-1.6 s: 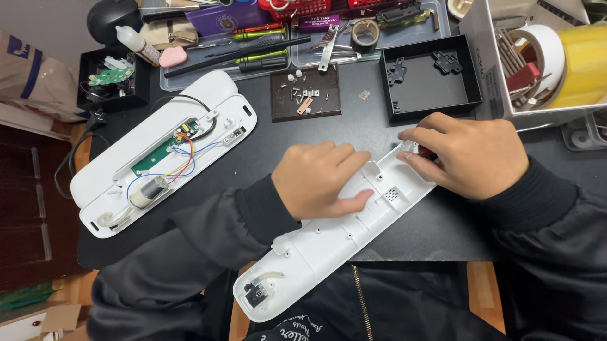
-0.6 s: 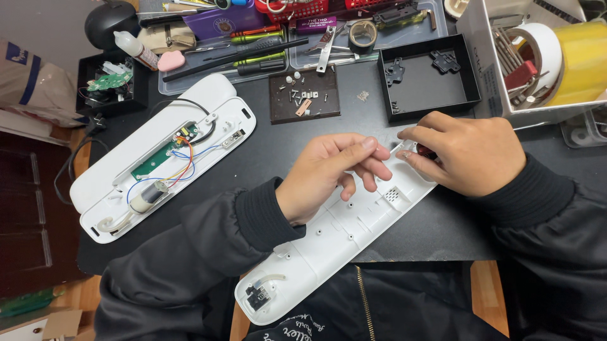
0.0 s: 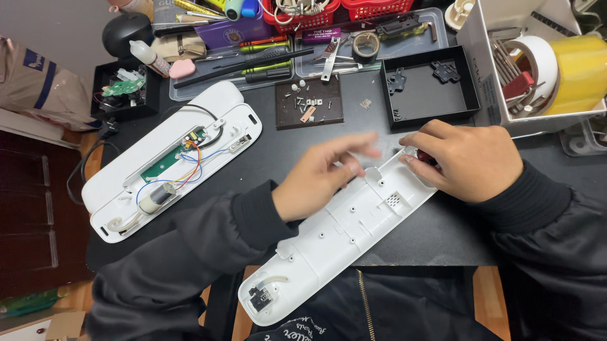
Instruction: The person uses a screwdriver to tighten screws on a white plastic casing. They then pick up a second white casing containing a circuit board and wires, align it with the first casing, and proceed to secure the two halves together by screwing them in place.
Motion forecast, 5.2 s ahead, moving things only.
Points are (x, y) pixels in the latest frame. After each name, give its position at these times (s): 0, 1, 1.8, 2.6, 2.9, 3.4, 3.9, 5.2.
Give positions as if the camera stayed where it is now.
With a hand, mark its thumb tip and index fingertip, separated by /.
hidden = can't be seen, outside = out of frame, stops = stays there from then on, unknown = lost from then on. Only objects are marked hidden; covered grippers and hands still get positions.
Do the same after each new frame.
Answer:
empty white plastic casing shell: (341, 231) (246, 271) outside (5, 215) (57, 207) (69, 190) (73, 191) (38, 205)
white casing with circuit board and wires: (172, 161) (172, 161) (184, 158) (222, 178) (256, 220) (283, 237) (357, 238) (347, 231)
red-handled screwdriver: (425, 157) (409, 159) (242, 122) hidden hidden hidden (424, 205) (440, 192)
black power cord: (82, 163) (82, 163) (82, 163) (82, 163) (222, 160) (232, 178) (236, 182) (227, 189)
left hand: (354, 168)/(375, 137) outside/(210, 335) (43, 326)/(36, 337) (69, 274)/(48, 287) (97, 264)/(80, 270) (110, 249)/(94, 253) (112, 235)/(99, 240) (88, 254)/(71, 261)
right hand: (407, 157)/(407, 141) (391, 149)/(391, 152) (201, 187)/(180, 151) (218, 216)/(212, 197) (252, 244)/(265, 234) (285, 272)/(299, 252) (369, 279)/(386, 258) (381, 281)/(363, 235)

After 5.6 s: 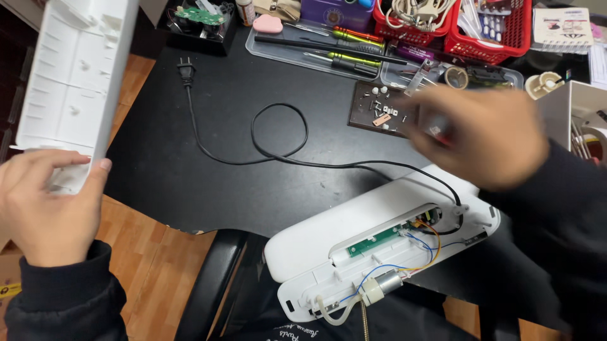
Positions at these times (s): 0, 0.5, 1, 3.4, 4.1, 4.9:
empty white plastic casing shell: (74, 85) (63, 101) (71, 111) (178, 113) stops
red-handled screwdriver: (440, 129) (313, 90) (318, 88) (565, 180) (594, 192) (512, 196)
black power cord: (280, 159) (262, 160) (281, 179) (412, 173) (441, 176) (466, 156)
left hand: (100, 160)/(85, 162) (95, 170)/(79, 173) (97, 183)/(83, 185) (315, 171)/(314, 151) (320, 196)/(310, 186) (278, 175)/(284, 162)
right hand: (407, 120)/(402, 107) (264, 138)/(268, 133) (291, 147)/(291, 141) (594, 227)/(562, 216) outside (467, 192)/(462, 172)

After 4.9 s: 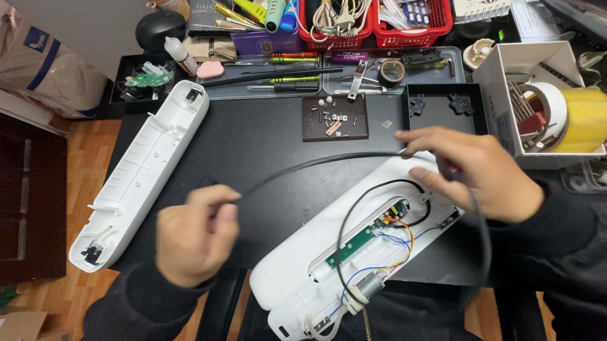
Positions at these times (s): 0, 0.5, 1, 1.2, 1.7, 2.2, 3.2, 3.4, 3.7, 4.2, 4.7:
white casing with circuit board and wires: (360, 242) (360, 244) (371, 243) (377, 242) (396, 241) (394, 241) (385, 207) (387, 196) (388, 191) stops
red-handled screwdriver: (453, 172) (454, 202) (480, 216) (493, 219) (457, 226) (501, 225) (498, 204) (499, 197) (499, 194) (479, 210) (546, 233)
black power cord: (370, 154) (242, 272) (264, 259) (247, 243) (270, 280) (278, 273) (361, 260) (361, 260) (361, 260) (385, 252) (427, 258)
left hand: (229, 210)/(233, 196) (2, 274)/(50, 277) (32, 317)/(42, 311) (84, 334)/outside (163, 316)/(158, 321) (181, 293)/(170, 298) (302, 268)/(286, 243) (299, 253)/(295, 222) (314, 268)/(301, 217) (314, 232)/(308, 197) (311, 227)/(309, 195)
right hand: (412, 179)/(405, 160) (407, 257)/(386, 197) (428, 249)/(407, 200) (429, 253)/(417, 204) (458, 243)/(444, 201) (450, 247)/(443, 205) (425, 227)/(447, 176) (416, 218)/(455, 179) (421, 216)/(451, 169) (436, 210)/(459, 201) (480, 264)/(492, 229)

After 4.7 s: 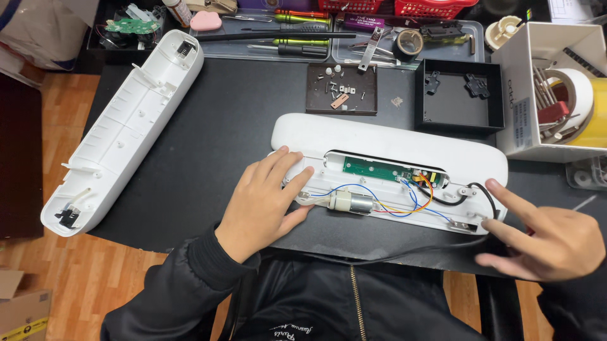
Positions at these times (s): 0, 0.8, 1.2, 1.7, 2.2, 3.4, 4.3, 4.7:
white casing with circuit board and wires: (387, 172) (387, 174) (389, 175) (391, 175) (394, 174) (388, 164) (358, 160) (357, 161)
red-handled screwdriver: (550, 227) (546, 207) (533, 203) (590, 214) (553, 229) (504, 133) (477, 157) (464, 166)
black power cord: (436, 247) (474, 249) (450, 252) stops
left hand: (309, 205)/(309, 171) (317, 208)/(304, 185) (320, 209)/(292, 199) (320, 210)/(298, 195) (321, 214)/(303, 182) (393, 234)/(410, 174) (345, 204)/(349, 174) (337, 215)/(356, 166)
right hand: (476, 253)/(494, 220) (515, 202)/(523, 194) (513, 202)/(522, 205) (541, 201)/(546, 192) (569, 188)/(577, 175) (549, 111)/(525, 92) (507, 144)/(490, 127) (487, 160)/(475, 147)

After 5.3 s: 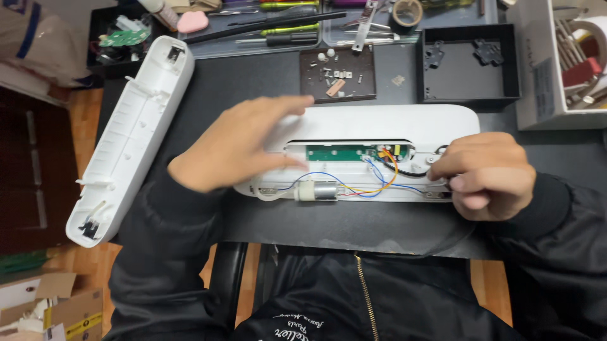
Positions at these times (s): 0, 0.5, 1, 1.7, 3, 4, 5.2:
dark brown tray of screws: (338, 74) (338, 74) (338, 74) (338, 74) (336, 79) (296, 46) (248, 27)
left hand: (306, 168)/(314, 107) (306, 125)/(302, 130) (308, 127)/(301, 126) (307, 122)/(301, 123) (299, 104)/(302, 99) (265, 77)/(263, 76) (340, 160)/(359, 120)
right hand: (470, 199)/(465, 186) (475, 192)/(471, 173) (470, 190)/(466, 170) (463, 200)/(456, 178) (462, 200)/(452, 180) (459, 201)/(449, 179) (452, 188)/(452, 174)

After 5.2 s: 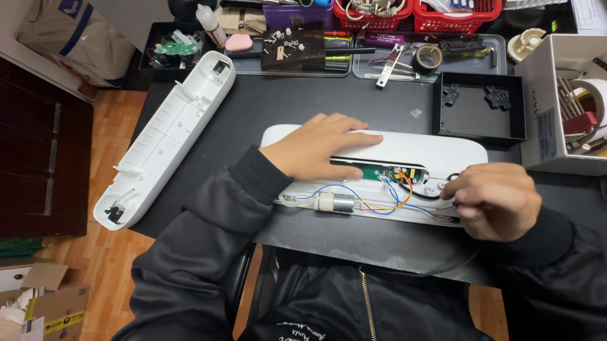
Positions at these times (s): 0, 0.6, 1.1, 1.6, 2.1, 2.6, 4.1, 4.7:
white casing with circuit board and wires: (374, 174) (366, 176) (384, 193) (384, 192) (378, 187) (371, 182) (341, 165) (322, 159)
red-handled screwdriver: (461, 203) (509, 170) (474, 168) (474, 171) (472, 176) (471, 175) (460, 185) (458, 181)
left hand: (360, 174)/(380, 140) (348, 176)/(370, 137) (374, 196)/(391, 153) (378, 180)/(392, 154) (368, 160)/(385, 150) (364, 155)/(378, 144) (359, 195)/(378, 160) (365, 205)/(365, 166)
right hand: (464, 206)/(464, 195) (548, 167)/(549, 148) (496, 179)/(514, 149) (501, 176)/(509, 148) (501, 180)/(504, 159) (502, 177)/(510, 156) (459, 180)/(450, 176) (478, 177)/(466, 167)

